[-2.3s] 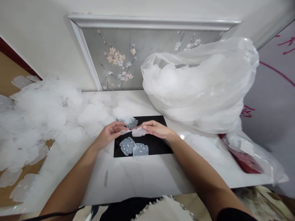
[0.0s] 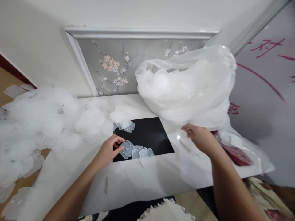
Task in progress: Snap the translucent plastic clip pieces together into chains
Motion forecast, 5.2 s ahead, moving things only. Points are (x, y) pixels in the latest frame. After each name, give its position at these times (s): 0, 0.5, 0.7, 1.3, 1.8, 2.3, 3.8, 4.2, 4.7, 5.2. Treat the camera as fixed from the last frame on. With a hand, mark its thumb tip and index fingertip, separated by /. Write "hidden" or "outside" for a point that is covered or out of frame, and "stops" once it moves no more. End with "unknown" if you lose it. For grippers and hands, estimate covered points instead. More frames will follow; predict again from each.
translucent plastic clip piece: (126, 149) (129, 149) (126, 144) (121, 143) (122, 139) (121, 139) (122, 145) (123, 146) (124, 154) (124, 154)
translucent plastic clip piece: (137, 153) (137, 153) (137, 153) (137, 153) (137, 153) (137, 153) (134, 144) (134, 144) (137, 161) (137, 161)
translucent plastic clip piece: (147, 157) (146, 157) (143, 155) (136, 137) (137, 136) (137, 133) (143, 143) (143, 141) (144, 151) (144, 151)
left hand: (124, 145)/(126, 143) (126, 156)/(128, 158) (122, 144)/(121, 148) (108, 130)/(120, 132) (105, 128)/(122, 128) (104, 129)/(121, 129) (115, 133)/(126, 132) (116, 134)/(126, 134) (126, 143)/(128, 141) (121, 130)/(122, 133)
right hand: (183, 128)/(179, 130) (144, 165)/(139, 160) (140, 156)/(139, 158) (145, 123)/(133, 131) (146, 120)/(134, 129) (140, 140)/(135, 144) (142, 135)/(137, 141) (138, 141)/(137, 137) (135, 139)/(132, 135) (137, 124)/(138, 121)

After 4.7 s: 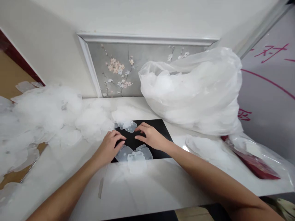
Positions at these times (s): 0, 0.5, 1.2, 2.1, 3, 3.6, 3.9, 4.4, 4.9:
translucent plastic clip piece: hidden (137, 123) (137, 130) (189, 143) hidden hidden hidden hidden hidden
translucent plastic clip piece: hidden (120, 122) (118, 124) (119, 133) (116, 134) (117, 134) (117, 134) (117, 134) (120, 139)
translucent plastic clip piece: hidden hidden (126, 125) (126, 125) (129, 129) (132, 132) (133, 132) (134, 130) (137, 134)
left hand: (125, 141)/(128, 140) (121, 129)/(122, 131) (122, 125)/(121, 124) (112, 121)/(121, 128) (119, 131)/(119, 129) (111, 121)/(121, 127) (110, 121)/(121, 126) (112, 121)/(120, 126) (121, 138)/(120, 139)
right hand: (135, 138)/(132, 133) (138, 123)/(139, 120) (141, 118)/(135, 125) (183, 139)/(189, 144) (129, 130)/(132, 125) (142, 117)/(133, 126) (142, 118)/(133, 126) (136, 133)/(139, 129) (140, 127)/(140, 122)

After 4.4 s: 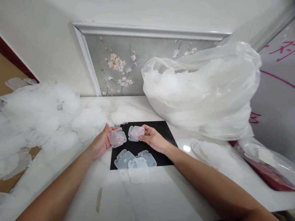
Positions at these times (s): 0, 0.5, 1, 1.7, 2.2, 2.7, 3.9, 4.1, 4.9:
translucent plastic clip piece: (117, 138) (120, 143) (120, 144) (122, 152) (123, 162) stops
translucent plastic clip piece: (136, 133) (139, 138) (140, 139) (144, 165) stops
translucent plastic clip piece: hidden hidden hidden hidden (115, 121) (117, 123) (121, 137) stops
translucent plastic clip piece: hidden hidden hidden hidden (136, 117) (139, 131) (138, 135) stops
left hand: (111, 123)/(120, 128) (121, 142)/(120, 144) (120, 133)/(119, 128) (124, 142)/(124, 138) (117, 119)/(118, 113) (115, 121)/(113, 123) (115, 140)/(120, 129) (113, 144)/(120, 130) (111, 146)/(120, 131)
right hand: (139, 138)/(141, 132) (143, 130)/(142, 124) (141, 133)/(140, 130) (138, 138)/(138, 138) (135, 120)/(134, 115) (142, 124)/(141, 125) (148, 121)/(140, 128) (147, 121)/(140, 128) (146, 124)/(139, 129)

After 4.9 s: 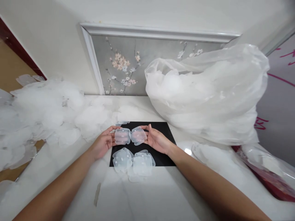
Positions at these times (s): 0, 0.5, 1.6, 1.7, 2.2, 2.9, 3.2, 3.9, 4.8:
translucent plastic clip piece: (138, 136) (138, 134) (139, 133) (139, 133) (142, 141) hidden hidden hidden hidden
bunch of translucent clip pieces: hidden hidden hidden hidden hidden (134, 164) (122, 152) (186, 65) hidden
left hand: (112, 144)/(121, 129) (116, 144)/(122, 125) (115, 125)/(121, 128) (113, 125)/(121, 128) (116, 125)/(125, 129) (124, 166)/(127, 154) (123, 148)/(122, 139) (110, 128)/(111, 124) (111, 134)/(114, 126)
right hand: (147, 123)/(140, 128) (145, 144)/(140, 124) (147, 125)/(141, 128) (147, 125)/(141, 128) (141, 136)/(142, 136) (141, 179)/(144, 168) (121, 164)/(127, 150) (180, 68)/(191, 56) (130, 120)/(123, 118)

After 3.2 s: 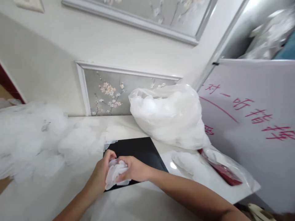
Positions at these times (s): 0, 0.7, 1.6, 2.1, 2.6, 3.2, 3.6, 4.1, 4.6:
bunch of translucent clip pieces: (117, 173) (159, 96) hidden hidden hidden hidden hidden hidden hidden
small heap of translucent clip pieces: hidden hidden (112, 144) (129, 146) stops
translucent plastic clip piece: hidden hidden hidden hidden hidden (131, 141) (134, 147) (139, 160) (140, 160)
left hand: (117, 169)/(116, 159) (104, 149)/(105, 145) (103, 156)/(107, 147) (111, 157)/(114, 150) (122, 168)/(121, 158) (120, 159)/(120, 158) (119, 158)/(121, 158) (117, 154)/(121, 153) (113, 175)/(125, 156)
right hand: (118, 184)/(121, 170) (156, 98)/(161, 90) (121, 140)/(114, 139) (130, 169)/(126, 169) (138, 148)/(135, 145) (128, 142)/(129, 141) (139, 143)/(137, 144) (141, 153)/(137, 147) (145, 158)/(139, 152)

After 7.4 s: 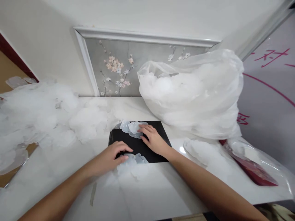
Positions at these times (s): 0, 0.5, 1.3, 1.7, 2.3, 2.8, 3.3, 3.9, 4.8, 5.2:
small heap of translucent clip pieces: (134, 128) (136, 129) (140, 128) (140, 128) (140, 128) (140, 128) (140, 128) (138, 130) (140, 128) (140, 128)
translucent plastic clip piece: (126, 163) (127, 177) (125, 180) (125, 180) (125, 180) (125, 180) (125, 180) hidden hidden hidden
translucent plastic clip piece: (140, 164) (140, 168) (144, 176) (144, 176) (144, 176) (144, 176) (144, 176) hidden hidden hidden
translucent plastic clip piece: hidden (124, 126) (124, 134) (123, 145) (122, 143) (122, 142) (122, 148) (125, 180) stops
translucent plastic clip piece: hidden hidden (139, 134) (140, 139) (140, 139) (139, 141) (143, 151) (142, 169) stops
translucent plastic clip piece: hidden hidden (118, 124) (118, 124) (118, 124) (118, 124) (118, 124) (118, 125) (121, 131) (124, 141)
left hand: (129, 157)/(134, 154) (132, 176)/(142, 166) (123, 136)/(127, 136) (119, 149)/(127, 132) unknown
right hand: (142, 136)/(137, 133) (141, 136)/(135, 134) (144, 133)/(141, 132) (147, 133)/(141, 133) (143, 135)/(141, 135) (146, 129)/(140, 133) (142, 145)/(141, 144) (142, 138)/(136, 138) (147, 127)/(141, 131) (147, 128)/(140, 131)

